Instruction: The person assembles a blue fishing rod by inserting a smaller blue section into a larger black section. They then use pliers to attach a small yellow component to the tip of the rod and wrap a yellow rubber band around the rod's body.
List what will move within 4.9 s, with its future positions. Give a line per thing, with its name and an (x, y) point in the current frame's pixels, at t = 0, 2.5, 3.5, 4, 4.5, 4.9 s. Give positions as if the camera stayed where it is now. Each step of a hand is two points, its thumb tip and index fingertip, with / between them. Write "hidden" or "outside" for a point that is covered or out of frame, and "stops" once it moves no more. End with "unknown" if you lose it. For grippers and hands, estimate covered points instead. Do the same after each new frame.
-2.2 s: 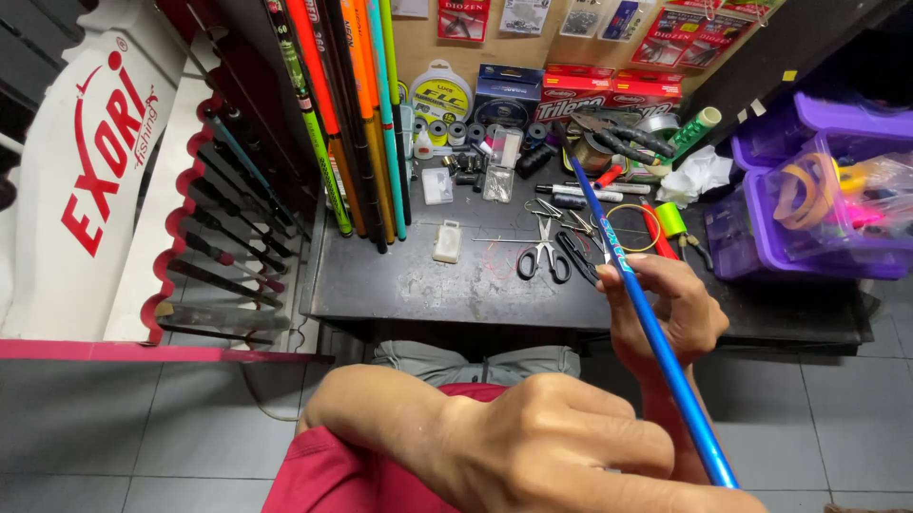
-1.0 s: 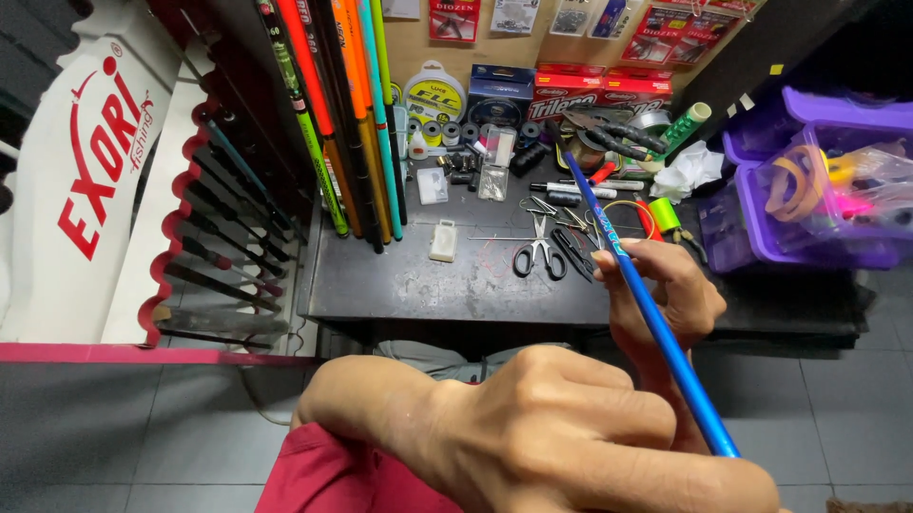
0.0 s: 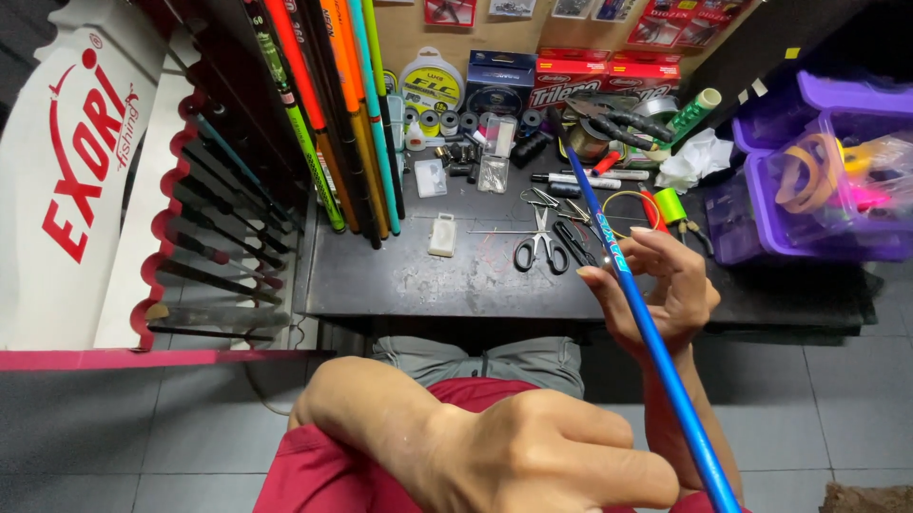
blue fishing rod section: (642, 313) (460, 172) (463, 239) (461, 240) (450, 247) (445, 250)
silver nail clipper: (544, 198) (544, 198) (544, 198) (544, 198) (563, 197) (579, 203)
right hand: (581, 272)/(641, 236) (406, 344)/(413, 314) (504, 260)/(496, 250) (563, 192)/(560, 184) (566, 200)/(565, 180) (583, 212)/(579, 197)

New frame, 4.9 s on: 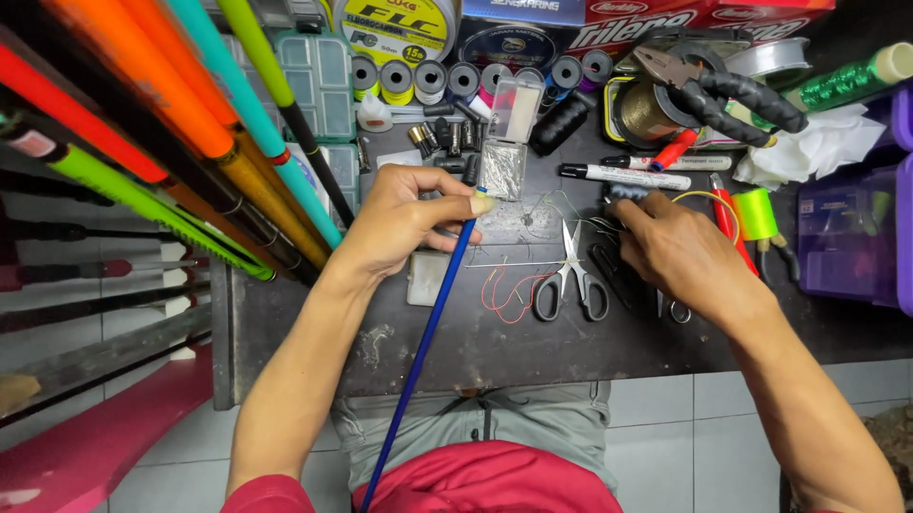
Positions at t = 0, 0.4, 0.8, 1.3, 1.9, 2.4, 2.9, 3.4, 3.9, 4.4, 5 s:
blue fishing rod section: (422, 353) (414, 360) (421, 357) (415, 358) (408, 341) (418, 338) (418, 340) (419, 343) (425, 340) (432, 346) (427, 360)
silver nail clipper: (619, 217) (645, 229) (672, 242) (548, 238) (492, 209) (492, 207) (490, 210) (489, 209) (491, 210) (504, 208) (483, 211)
left hand: (489, 204)/(481, 207) (480, 204)/(471, 208) (486, 209)/(481, 212) (475, 210)/(475, 200) (467, 204)/(468, 193) (482, 225)/(485, 215) (491, 238)/(495, 228) (490, 242)/(497, 230) (501, 241)/(504, 226) (522, 234)/(529, 216) (519, 245)/(530, 214)
right hand: (627, 240)/(622, 214) (633, 246)/(640, 238) (702, 206)/(680, 241) (563, 227)/(576, 197) (479, 227)/(494, 199) (483, 227)/(494, 196) (483, 229)/(496, 195) (480, 228)/(491, 193) (476, 234)/(494, 196) (485, 242)/(499, 201) (479, 247)/(497, 198)

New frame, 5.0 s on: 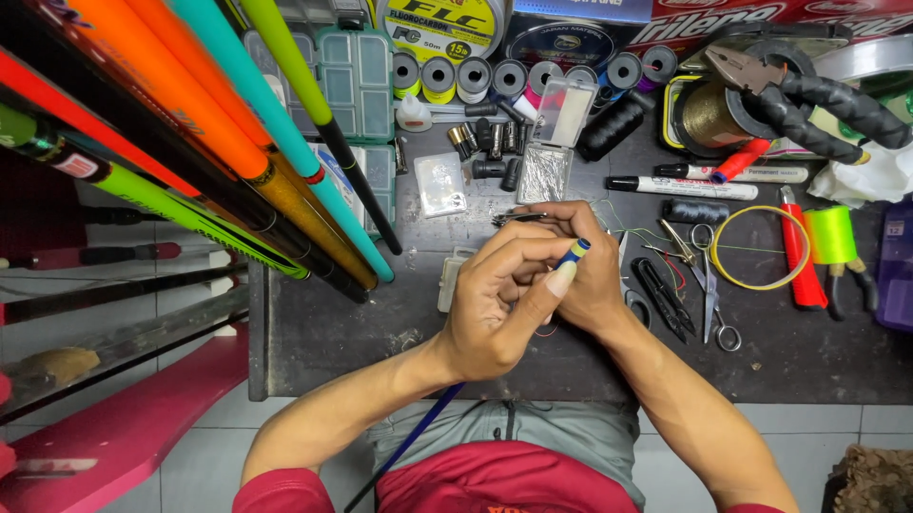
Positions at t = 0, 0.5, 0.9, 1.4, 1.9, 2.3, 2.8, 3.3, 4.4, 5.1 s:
blue fishing rod section: (454, 389) (453, 391) (448, 398) (431, 420) (429, 417) (428, 418) (427, 421) (426, 420) (428, 417) (442, 406)
silver nail clipper: (521, 218) (520, 219) (523, 219) (511, 209) (511, 211) (511, 212) (509, 215) (475, 208) (474, 209) (673, 249)
left hand: (560, 273)/(573, 238) (562, 274)/(575, 242) (562, 275)/(572, 244) (588, 312)/(598, 288) (585, 311)/(596, 290) (584, 313)/(595, 292) (586, 315)/(596, 294) (581, 315)/(595, 291) (583, 312)/(593, 288) (575, 297)/(587, 276)
right hand: (514, 261)/(537, 209) (512, 264)/(537, 210) (514, 264)/(543, 207) (510, 225)/(527, 191) (509, 228)/(531, 199) (507, 228)/(527, 201) (511, 224)/(526, 201) (474, 217)/(487, 195) (470, 214)/(482, 197) (672, 256)/(710, 251)

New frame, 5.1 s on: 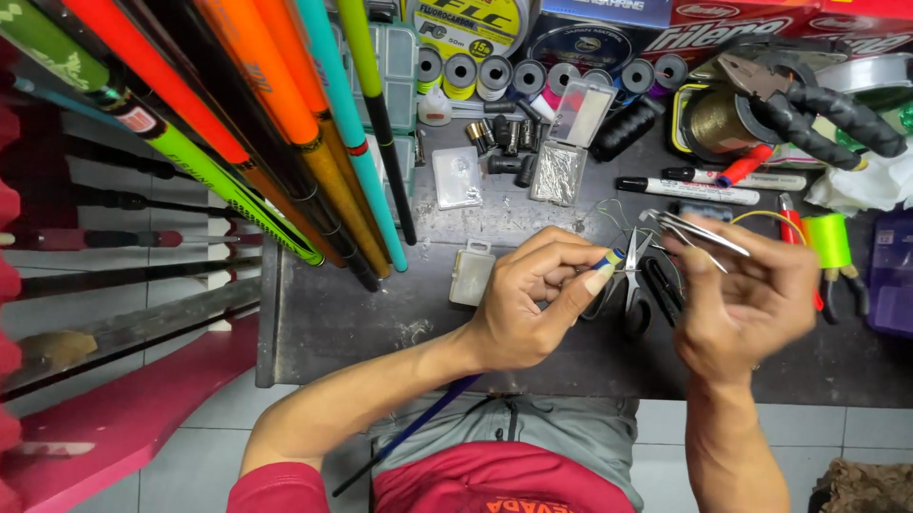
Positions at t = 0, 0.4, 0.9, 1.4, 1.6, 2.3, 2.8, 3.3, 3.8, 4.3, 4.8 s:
blue fishing rod section: (465, 382) (476, 382) (477, 381) (476, 382) (476, 382) (478, 382) (478, 382) (483, 378) (487, 381) (495, 411) (495, 473)
silver nail clipper: (692, 235) (677, 299) (657, 293) (654, 294) (654, 294) (654, 294) (654, 293) (691, 296) (647, 306) (616, 313) (616, 313)
left hand: (599, 278)/(611, 258) (606, 283)/(613, 258) (608, 283)/(616, 259) (608, 282)/(614, 258) (607, 281)/(613, 259) (605, 278)/(611, 260) (604, 277)/(611, 261) (602, 277)/(611, 268) (600, 276)/(613, 257) (613, 300)/(621, 287) (650, 357)/(653, 333)
right hand: (692, 241)/(727, 238) (681, 313)/(725, 302) (661, 315)/(703, 304) (657, 317)/(700, 307) (657, 315)/(701, 306) (653, 314)/(697, 308) (651, 312)/(698, 309) (685, 321)/(744, 308) (609, 317)/(625, 313) (514, 418)/(518, 406) (448, 500)/(462, 466)

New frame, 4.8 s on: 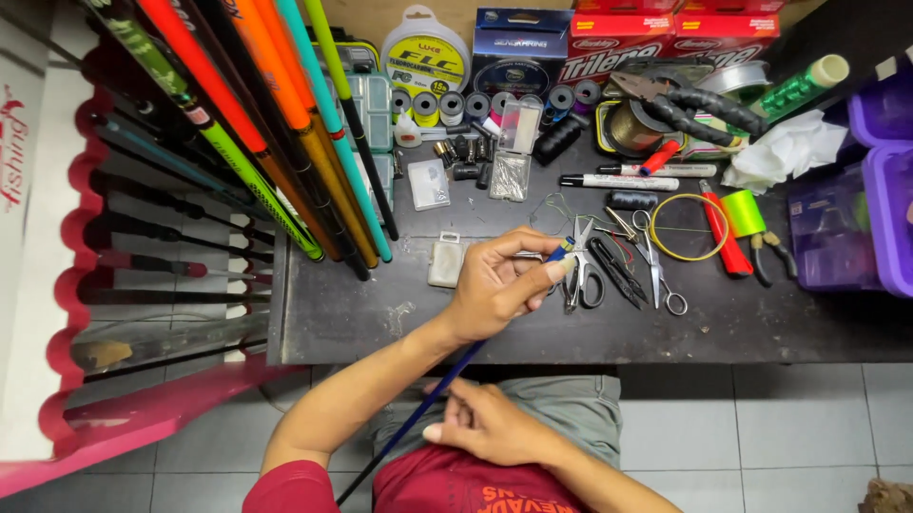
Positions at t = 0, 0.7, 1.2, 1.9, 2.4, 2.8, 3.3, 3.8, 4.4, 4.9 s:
blue fishing rod section: (452, 375) (677, 321) outside outside outside outside outside outside outside outside
left hand: (560, 269)/(563, 254) (668, 320)/(674, 256) (728, 414)/(741, 330) outside outside unknown
right hand: (428, 435)/(441, 413) (551, 413)/(517, 428) outside (783, 352)/(756, 287) (667, 369)/(662, 308) (643, 354)/(677, 325) (630, 342)/(673, 333) (641, 349)/(678, 349) (640, 351)/(678, 352) (636, 351)/(669, 349)

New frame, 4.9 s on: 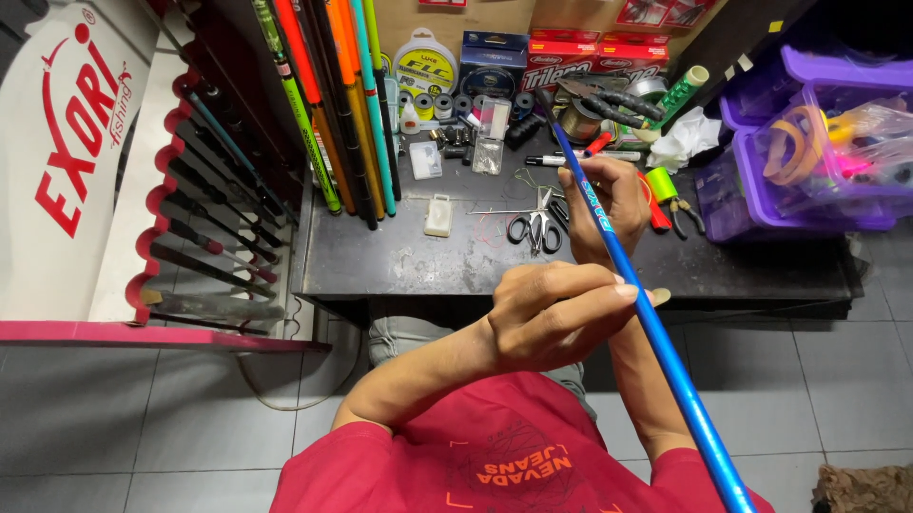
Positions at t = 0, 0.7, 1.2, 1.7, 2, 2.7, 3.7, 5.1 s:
blue fishing rod section: (633, 282) (623, 285) (693, 238) (706, 223) (648, 217) (608, 190) (478, 236) (446, 326)
left hand: (624, 298)/(635, 294) (615, 301)/(627, 297) (606, 292)/(606, 267) (468, 224)/(469, 214) (420, 211)/(423, 211) (442, 280)/(440, 286) (534, 146)/(530, 119) (460, 298)/(467, 284)
right hand: (564, 170)/(582, 168) (552, 167)/(579, 149) (616, 155)/(619, 149) (805, 229)/(775, 217) (655, 209)/(639, 209) (587, 205)/(558, 203) (421, 332)/(408, 351) (480, 265)/(464, 268)

